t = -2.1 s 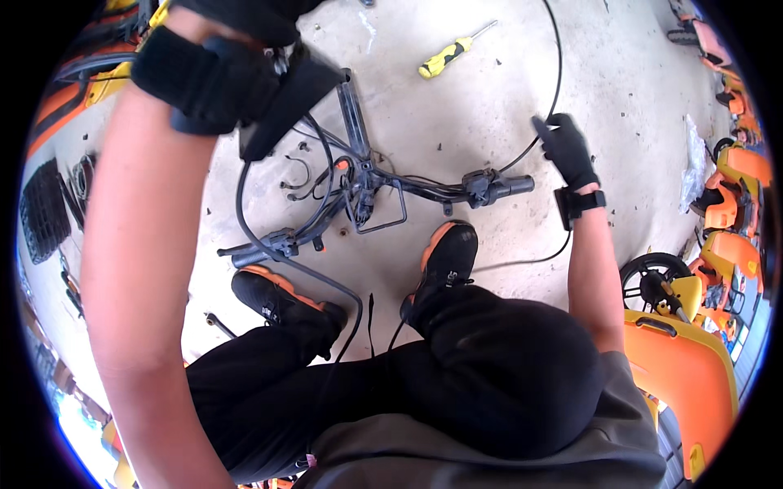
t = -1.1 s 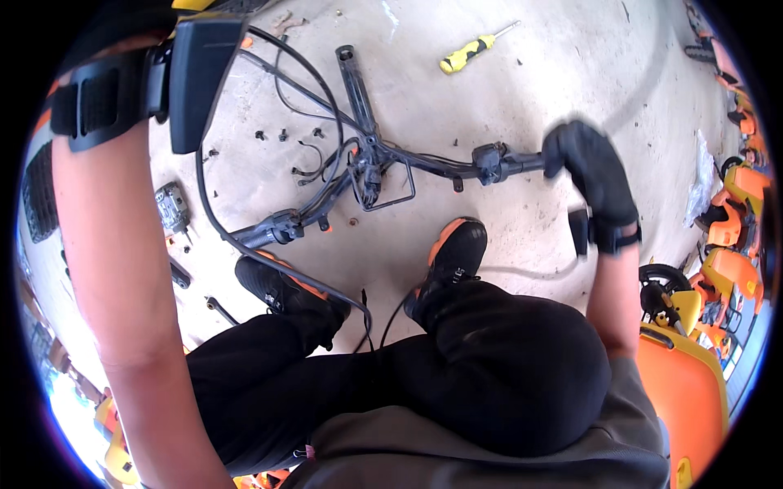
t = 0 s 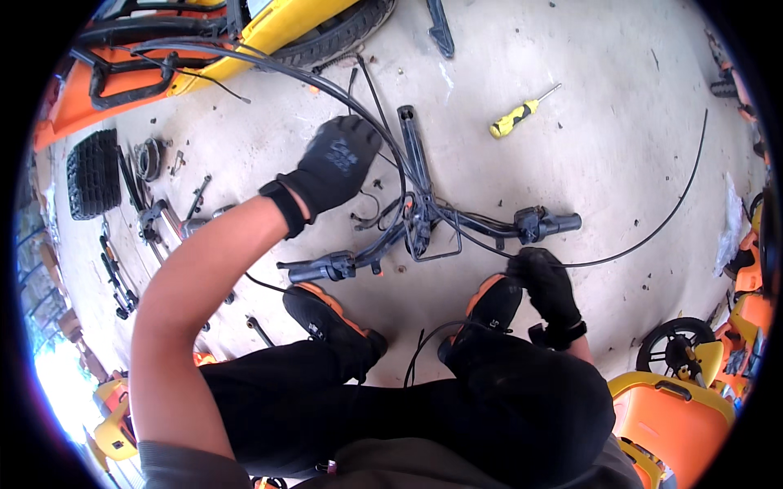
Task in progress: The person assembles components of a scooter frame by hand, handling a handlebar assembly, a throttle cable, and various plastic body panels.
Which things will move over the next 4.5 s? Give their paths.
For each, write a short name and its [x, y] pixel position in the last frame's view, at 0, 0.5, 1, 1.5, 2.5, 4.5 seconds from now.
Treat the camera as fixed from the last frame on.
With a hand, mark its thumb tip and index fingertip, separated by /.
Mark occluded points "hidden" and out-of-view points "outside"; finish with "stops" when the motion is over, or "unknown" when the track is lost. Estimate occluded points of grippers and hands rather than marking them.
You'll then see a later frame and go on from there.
thin black throttle cable: [489, 248] [513, 240] [484, 241] [474, 228] [430, 201] [365, 164]
left hand: [359, 160]/[372, 139] [381, 169]/[381, 154] [358, 158]/[365, 154] [306, 144]/[306, 139] [183, 122]/[180, 124] [237, 259]/[256, 235]
right hand: [538, 253]/[524, 254] [581, 247]/[566, 247] [562, 272]/[546, 273] [593, 274]/[573, 287] [504, 276]/[488, 266] [498, 263]/[491, 258]

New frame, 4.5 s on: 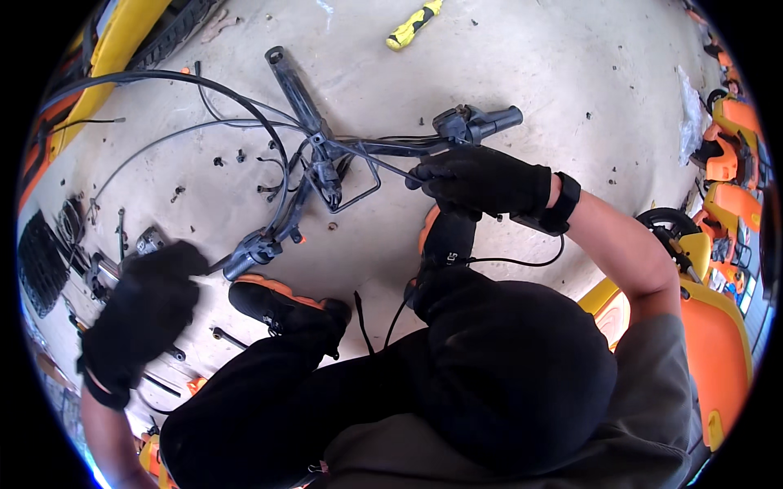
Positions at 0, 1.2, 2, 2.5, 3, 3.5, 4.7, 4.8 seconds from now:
black handlebar assembly: [323, 149] [323, 149] [323, 149] [323, 149] [323, 149] [442, 148] [409, 152] [409, 151]
thin black throttle cable: [263, 123] [279, 99] [275, 95] [288, 81] [286, 81] [286, 85] [271, 84] [272, 85]
left hand: [167, 272]/[177, 240] [444, 112]/[422, 138] [512, 96]/[501, 96] [499, 51]/[488, 67] [480, 88]/[472, 88] [460, 112]/[451, 111] [429, 122]/[441, 119] [429, 122]/[442, 118]
right hand: [442, 194]/[434, 190] [507, 80]/[496, 80] [519, 80]/[517, 82] [525, 43]/[518, 60] [502, 107]/[496, 104] [489, 120]/[484, 110] [475, 132]/[479, 118] [476, 129]/[478, 115]

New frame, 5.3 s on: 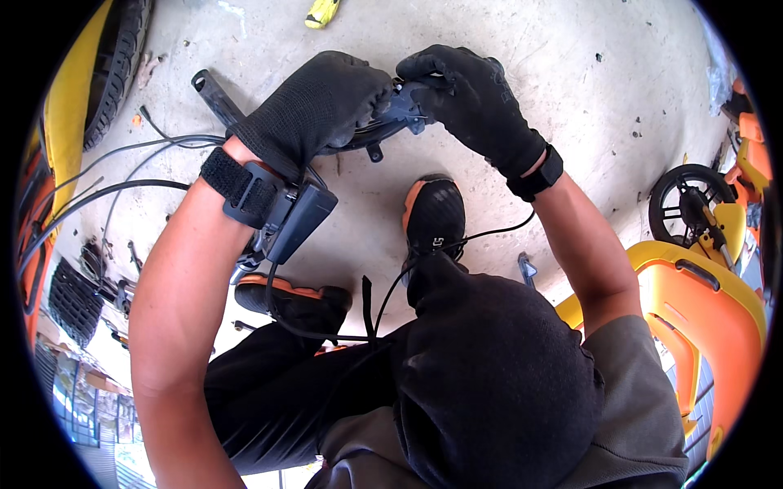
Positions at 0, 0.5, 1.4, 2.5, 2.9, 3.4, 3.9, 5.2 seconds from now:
black handlebar assembly: [355, 141] [347, 141] [379, 130] stops
left hand: [363, 107]/[376, 93] [376, 73]/[366, 72] [374, 83]/[368, 78] [375, 97]/[367, 95] [375, 92]/[368, 92] [376, 92]/[370, 91] [379, 95]/[372, 96] [377, 100]/[368, 105]
right hand: [417, 88]/[408, 73] [409, 91]/[402, 73] [407, 89]/[393, 72] stops

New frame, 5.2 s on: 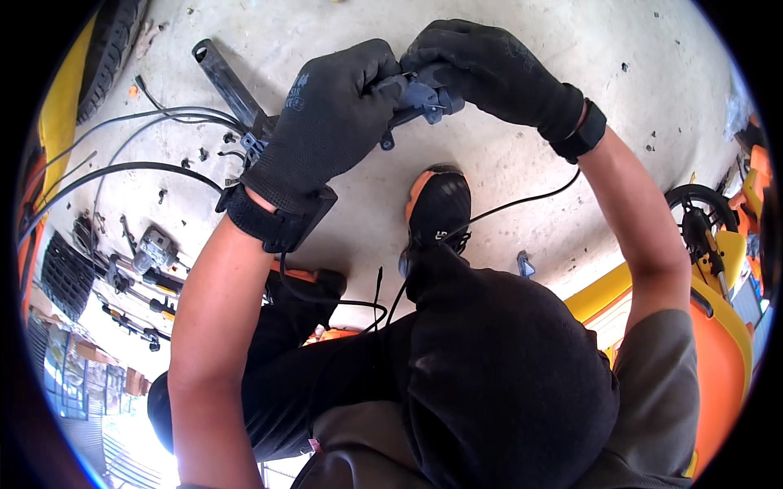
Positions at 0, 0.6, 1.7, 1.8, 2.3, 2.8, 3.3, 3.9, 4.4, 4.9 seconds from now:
thin black throttle cable: [163, 119] [170, 114] [176, 106] [177, 104] [174, 106] [163, 110] stops
left hand: [397, 82]/[386, 86] [406, 83]/[395, 86] [408, 81]/[394, 82] [408, 82]/[393, 84] [404, 83]/[399, 82] [379, 99]/[381, 97] [385, 101]/[376, 111] [380, 100]/[383, 106] [383, 101]/[381, 106] [388, 96]/[385, 101]
right hand: [434, 79]/[418, 57] [441, 83]/[423, 62] [444, 84]/[421, 57] [445, 83]/[422, 60] [440, 83]/[421, 65] [443, 82]/[422, 60] [457, 78]/[423, 60] [443, 79]/[418, 61] [454, 77]/[418, 63] [459, 75]/[431, 65]

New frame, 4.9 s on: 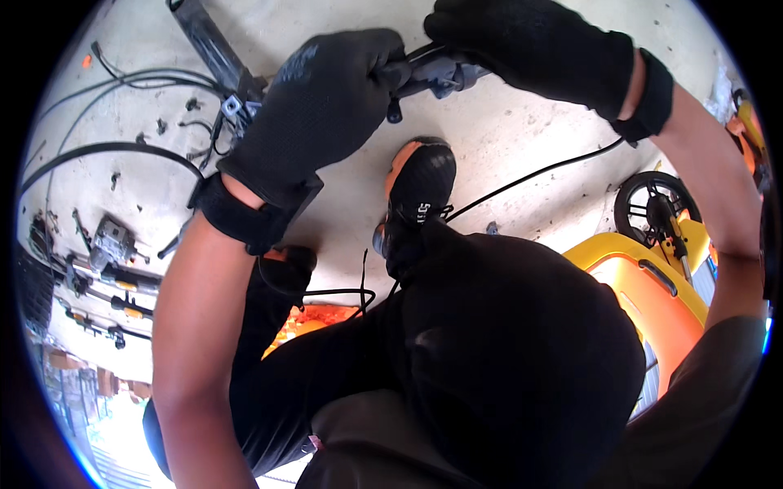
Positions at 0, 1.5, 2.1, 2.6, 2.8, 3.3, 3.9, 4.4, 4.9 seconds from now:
black handlebar assembly: [410, 86] [410, 91] [401, 92] [394, 94] [393, 95] [396, 93] [405, 92] [408, 91] [417, 90]
thin black throttle cable: [116, 87] [140, 62] [146, 62] [151, 59] [152, 58] [145, 59] [147, 58] [147, 59] [153, 55]
left hand: [394, 70]/[387, 74] [385, 81]/[383, 80] [388, 79]/[391, 75] [392, 78]/[390, 72] [394, 78]/[387, 77] [398, 79]/[391, 76] [396, 64]/[391, 62] [400, 63]/[398, 66] [414, 69]/[398, 77]
right hand: [468, 55]/[441, 41] [450, 67]/[433, 42] [480, 70]/[463, 40] [502, 68]/[483, 41] [510, 70]/[490, 43] [507, 66]/[489, 43] [457, 66]/[439, 44] [460, 65]/[438, 41] [474, 68]/[444, 44]

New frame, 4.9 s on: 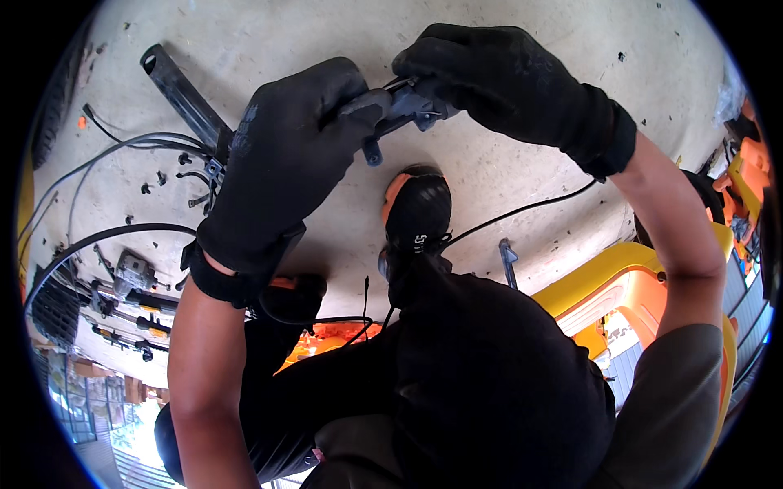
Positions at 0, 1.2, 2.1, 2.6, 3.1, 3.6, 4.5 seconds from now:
black handlebar assembly: [387, 123] [409, 109] [414, 111] [388, 123] [387, 121] [374, 124] [384, 116]
thin black throttle cable: [120, 145] [119, 140] [138, 127] [151, 113] [128, 127] [114, 139] [110, 154]
left hand: [373, 106]/[361, 115] [392, 116]/[395, 88] [379, 113]/[403, 73] [384, 111]/[405, 78] [382, 115]/[398, 79] [354, 105]/[361, 101] [368, 104]/[363, 106]
right hand: [449, 88]/[408, 68] [453, 87]/[417, 69] [481, 80]/[450, 63] [520, 81]/[511, 48] [516, 71]/[498, 48] [517, 69]/[500, 47] [525, 64]/[505, 42]

